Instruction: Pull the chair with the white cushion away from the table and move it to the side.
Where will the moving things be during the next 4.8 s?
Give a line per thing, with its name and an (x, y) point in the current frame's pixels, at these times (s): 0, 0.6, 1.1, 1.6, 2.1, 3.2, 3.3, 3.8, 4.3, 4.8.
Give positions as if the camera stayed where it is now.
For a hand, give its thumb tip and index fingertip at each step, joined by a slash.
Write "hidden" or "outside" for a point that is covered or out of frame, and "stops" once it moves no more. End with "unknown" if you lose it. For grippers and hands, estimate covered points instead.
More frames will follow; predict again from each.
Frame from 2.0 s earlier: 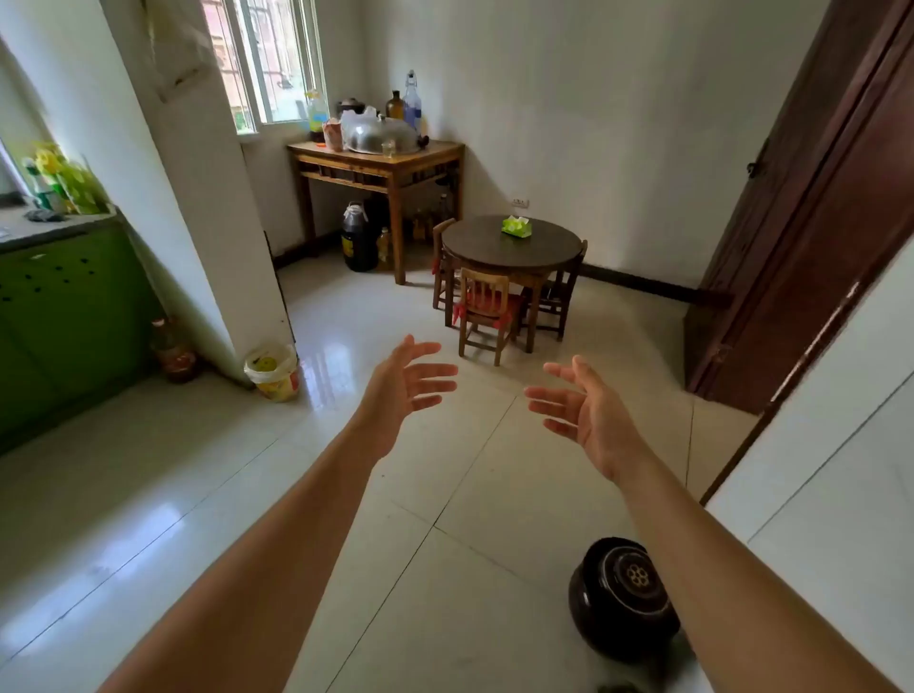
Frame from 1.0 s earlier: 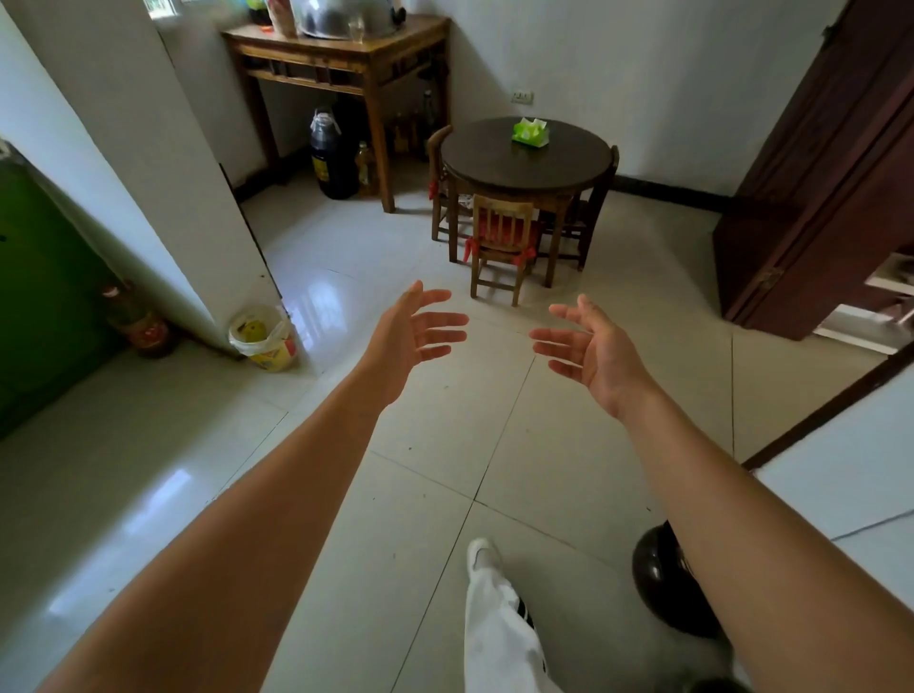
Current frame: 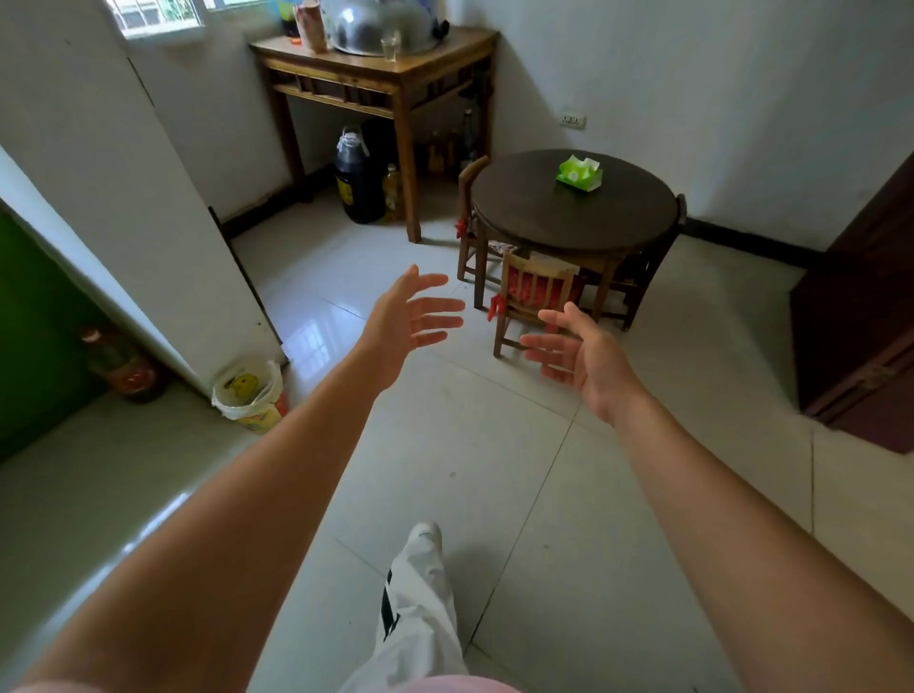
wooden chair with white cushion: (470, 226) (470, 226) (470, 226) (470, 226) (470, 226) (470, 226) (470, 226) (484, 218) (487, 232) (454, 213)
left hand: (418, 268)/(452, 284) (368, 141)/(394, 159) (359, 111)/(380, 125) (377, 69)/(393, 78) (381, 59)/(394, 71) (443, 88)/(448, 93) (449, 95)/(454, 101) (471, 153)/(472, 154) (476, 168)/(477, 169) (445, 148)/(445, 150)
right hand: (564, 304)/(533, 316) (475, 167)/(459, 180) (449, 121)/(438, 133) (447, 86)/(438, 97) (438, 81)/(431, 90) (473, 104)/(477, 114) (475, 111)/(479, 121) (460, 166)/(477, 159) (457, 182)/(475, 173) (428, 156)/(443, 149)

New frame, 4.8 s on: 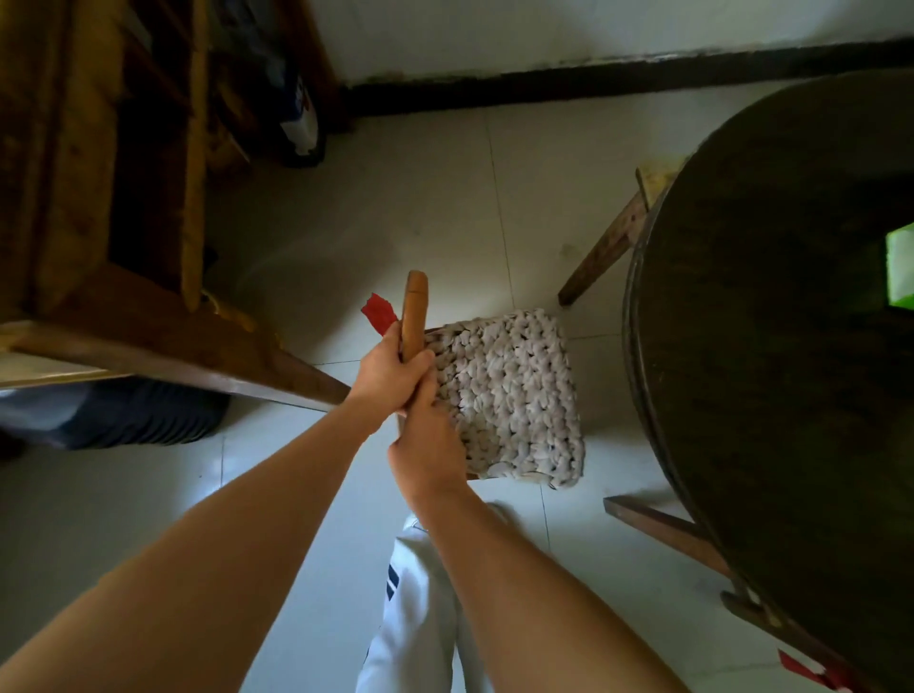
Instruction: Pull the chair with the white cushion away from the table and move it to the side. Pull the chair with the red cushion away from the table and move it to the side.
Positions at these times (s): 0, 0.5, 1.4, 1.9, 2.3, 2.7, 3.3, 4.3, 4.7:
wooden chair with white cushion: (478, 394) (442, 402) (426, 408) (435, 389) (435, 389) (435, 389) (435, 389) hidden hidden
wooden chair with red cushion: (807, 654) (807, 654) (807, 654) (807, 654) (807, 654) (807, 654) (807, 654) outside outside
left hand: (431, 344)/(416, 329) (334, 383)/(326, 382) (312, 368)/(330, 358) (475, 332)/(493, 299) outside outside outside unknown
right hand: (406, 423)/(432, 355) (321, 440)/(334, 419) (330, 424)/(326, 390) (627, 395)/(650, 338) outside unknown

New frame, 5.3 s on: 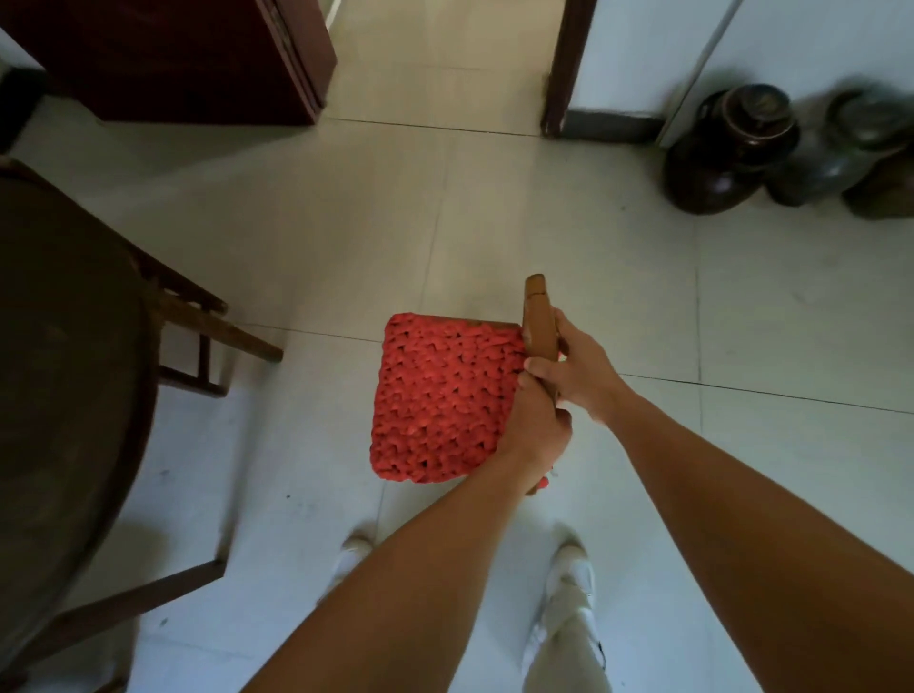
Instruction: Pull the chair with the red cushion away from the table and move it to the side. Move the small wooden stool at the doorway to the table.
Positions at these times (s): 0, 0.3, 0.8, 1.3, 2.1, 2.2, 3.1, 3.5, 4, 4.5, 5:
wooden chair with red cushion: (464, 400) (607, 402) (668, 403) (690, 398) hidden hidden hidden hidden hidden hidden hidden
left hand: (560, 407)/(552, 376) (694, 408)/(679, 374) (790, 418)/(785, 406) (693, 359)/(682, 340) outside outside outside outside outside outside outside
right hand: (523, 363)/(541, 308) (666, 363)/(671, 318) (743, 380)/(761, 361) (751, 306)/(791, 290) (111, 18)/(167, 4) outside outside outside outside outside outside

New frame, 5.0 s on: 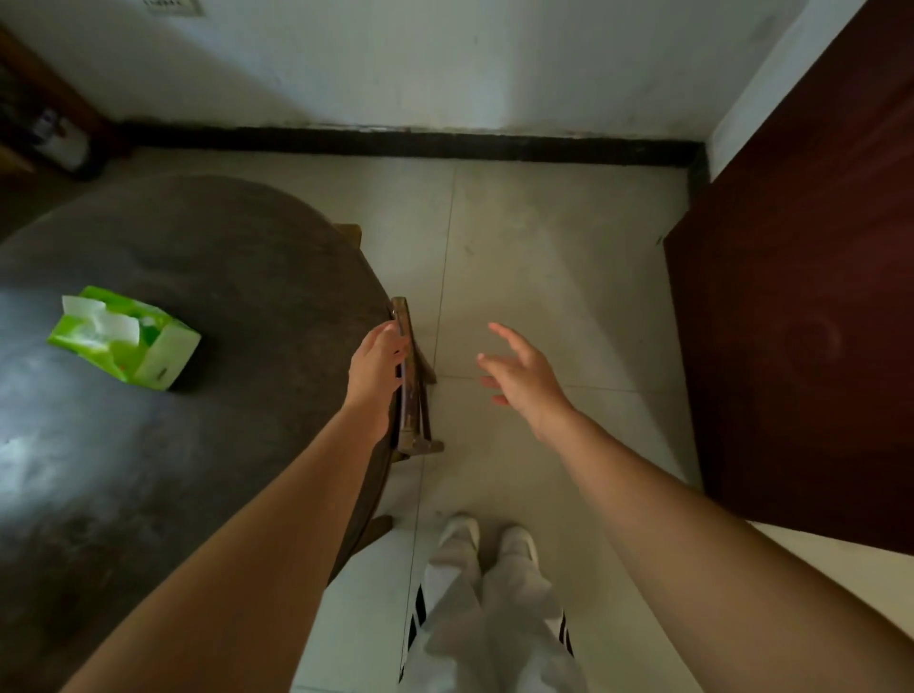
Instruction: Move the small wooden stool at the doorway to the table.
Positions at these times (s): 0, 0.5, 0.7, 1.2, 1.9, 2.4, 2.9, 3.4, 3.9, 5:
small dark wooden chair without cushion: (413, 386) (409, 377) (411, 379) (434, 375) (467, 371) (584, 407) (704, 475) (742, 506) (738, 504) (715, 537)
left hand: (392, 329)/(396, 323) (391, 337)/(403, 336) (400, 341)/(396, 331) (467, 349)/(438, 328) (541, 353)/(520, 328) (719, 413)/(688, 375) (874, 494)/(824, 452) outside/(863, 479) outside/(878, 489) (884, 559)/(827, 494)
right hand: (478, 355)/(487, 323) (398, 380)/(412, 358) (394, 387)/(402, 363) (434, 368)/(434, 358) (511, 396)/(510, 354) (661, 463)/(671, 407) (807, 542)/(805, 483) (858, 570)/(847, 518) (867, 543)/(872, 508) outside

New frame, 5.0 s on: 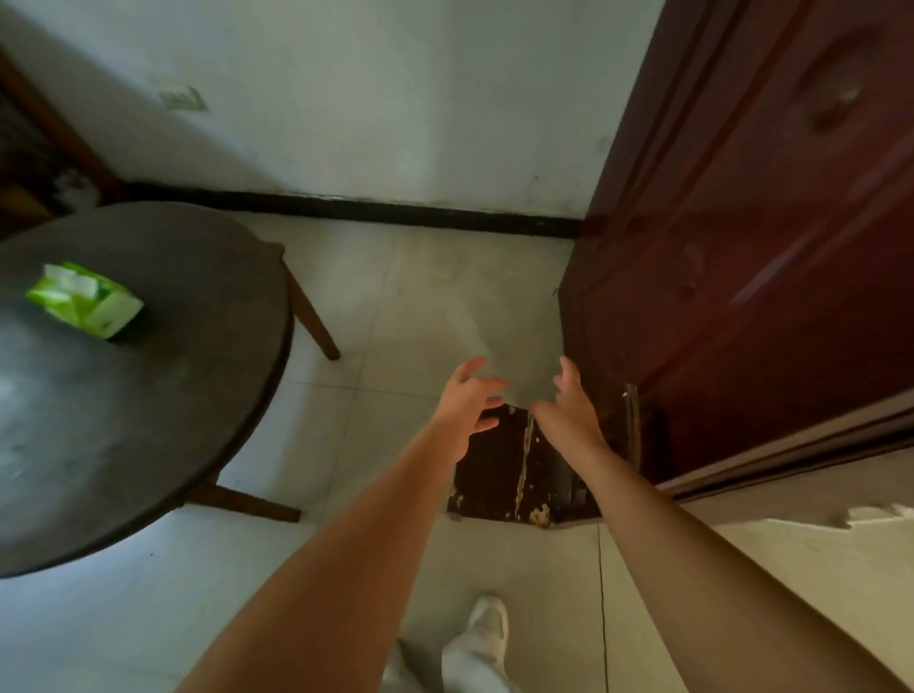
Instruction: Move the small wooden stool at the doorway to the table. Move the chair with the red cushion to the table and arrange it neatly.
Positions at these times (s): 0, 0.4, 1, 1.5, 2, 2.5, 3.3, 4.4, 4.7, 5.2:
left hand: (501, 384)/(490, 360) (317, 431)/(309, 396) outside outside unknown
right hand: (520, 386)/(562, 350) (386, 433)/(419, 367) (96, 606)/(118, 502) outside outside unknown

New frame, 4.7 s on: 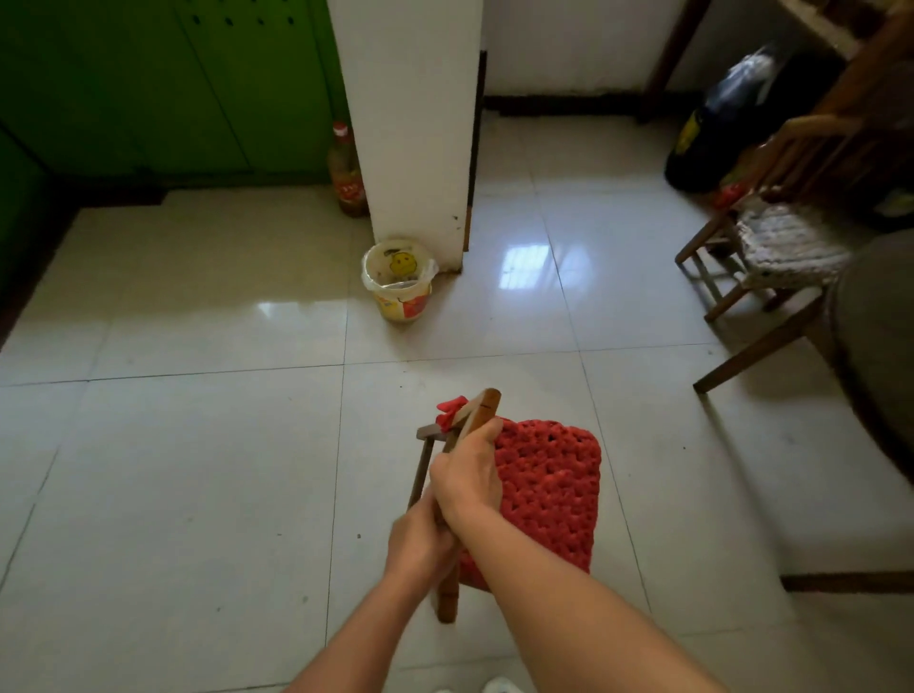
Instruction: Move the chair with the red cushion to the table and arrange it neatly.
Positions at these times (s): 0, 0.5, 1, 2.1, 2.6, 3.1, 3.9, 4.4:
wooden chair with red cushion: (521, 500) (577, 365) (621, 242) (661, 150) (700, 133) (713, 149) (700, 152) (704, 139)
left hand: (462, 504)/(456, 501) (557, 327)/(538, 313) (624, 172)/(612, 166) (698, 75)/(709, 71) (728, 77)/(733, 78) (733, 107)/(744, 109) (712, 110)/(715, 109) (723, 98)/(725, 91)
right hand: (450, 456)/(485, 421) (531, 278)/(564, 263) (598, 150)/(632, 137) (720, 54)/(718, 66) (752, 63)/(759, 78) (757, 97)/(772, 114) (760, 96)/(751, 118) (768, 87)/(751, 108)

